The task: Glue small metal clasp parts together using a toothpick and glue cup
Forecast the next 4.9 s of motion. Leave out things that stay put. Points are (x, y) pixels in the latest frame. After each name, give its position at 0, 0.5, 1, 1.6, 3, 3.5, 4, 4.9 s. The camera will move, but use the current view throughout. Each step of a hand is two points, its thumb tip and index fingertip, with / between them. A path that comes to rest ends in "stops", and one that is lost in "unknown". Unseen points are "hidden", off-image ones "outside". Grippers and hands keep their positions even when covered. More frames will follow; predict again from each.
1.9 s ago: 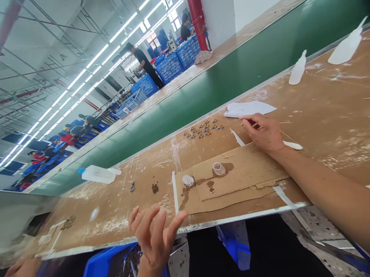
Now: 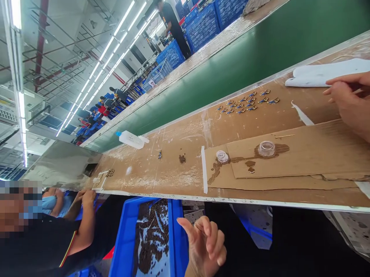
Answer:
black and white face mask: (327, 75) (327, 75) (327, 75) (327, 75) (327, 75) (312, 72) (308, 68) (355, 52)
left hand: (181, 220)/(206, 237) (172, 228)/(197, 244) (179, 199)/(188, 208) (198, 214)/(199, 228) unknown

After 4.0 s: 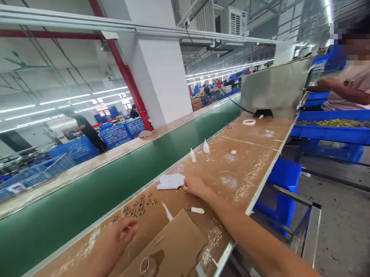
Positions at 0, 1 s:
black and white face mask: (171, 182) (183, 174)
left hand: (136, 227)/(137, 226) (177, 179)/(175, 175)
right hand: (183, 186)/(186, 184) (191, 172)/(190, 174)

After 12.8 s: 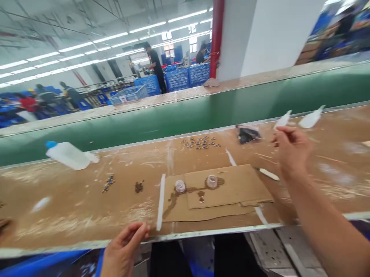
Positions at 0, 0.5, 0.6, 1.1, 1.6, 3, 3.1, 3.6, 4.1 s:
small white-handled knife: (267, 173) (269, 173) (269, 174) (200, 258) (186, 272) (174, 276) stops
wooden toothpick: hidden hidden hidden (162, 255) (168, 275) (164, 274) (166, 272) (167, 275) (164, 275)
right hand: (280, 132)/(277, 130) (265, 173)/(269, 177) (261, 174)/(268, 177) (197, 254)/(204, 264) (172, 276)/outside (172, 270)/outside (171, 270)/outside (172, 273)/outside (170, 270)/outside

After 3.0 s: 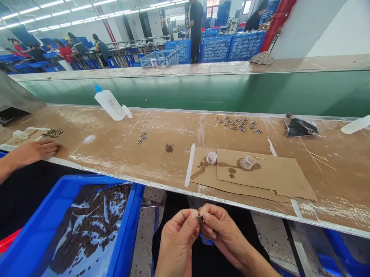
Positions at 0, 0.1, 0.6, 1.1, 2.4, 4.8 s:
small white-handled knife: (202, 219) (202, 219) (201, 221) (199, 220) (203, 216) (334, 170)
left hand: (199, 211)/(200, 220) (199, 212)/(200, 221) (201, 213)/(200, 225) (201, 214)/(199, 231) (196, 215)/(195, 216) (173, 164)/(175, 168)
right hand: (204, 213)/(206, 225) (204, 213)/(206, 225) (205, 216)/(205, 226) (203, 213)/(203, 225) (203, 216)/(204, 216) unknown

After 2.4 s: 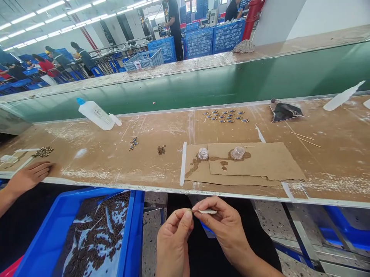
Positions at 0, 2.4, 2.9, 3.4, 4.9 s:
small white-handled knife: (203, 212) (321, 149) stops
wooden toothpick: (190, 210) hidden (164, 171) (190, 194) hidden
left hand: (190, 213)/(191, 215) (167, 167)/(169, 170) (164, 167)/(163, 170) (189, 194)/(187, 197) unknown

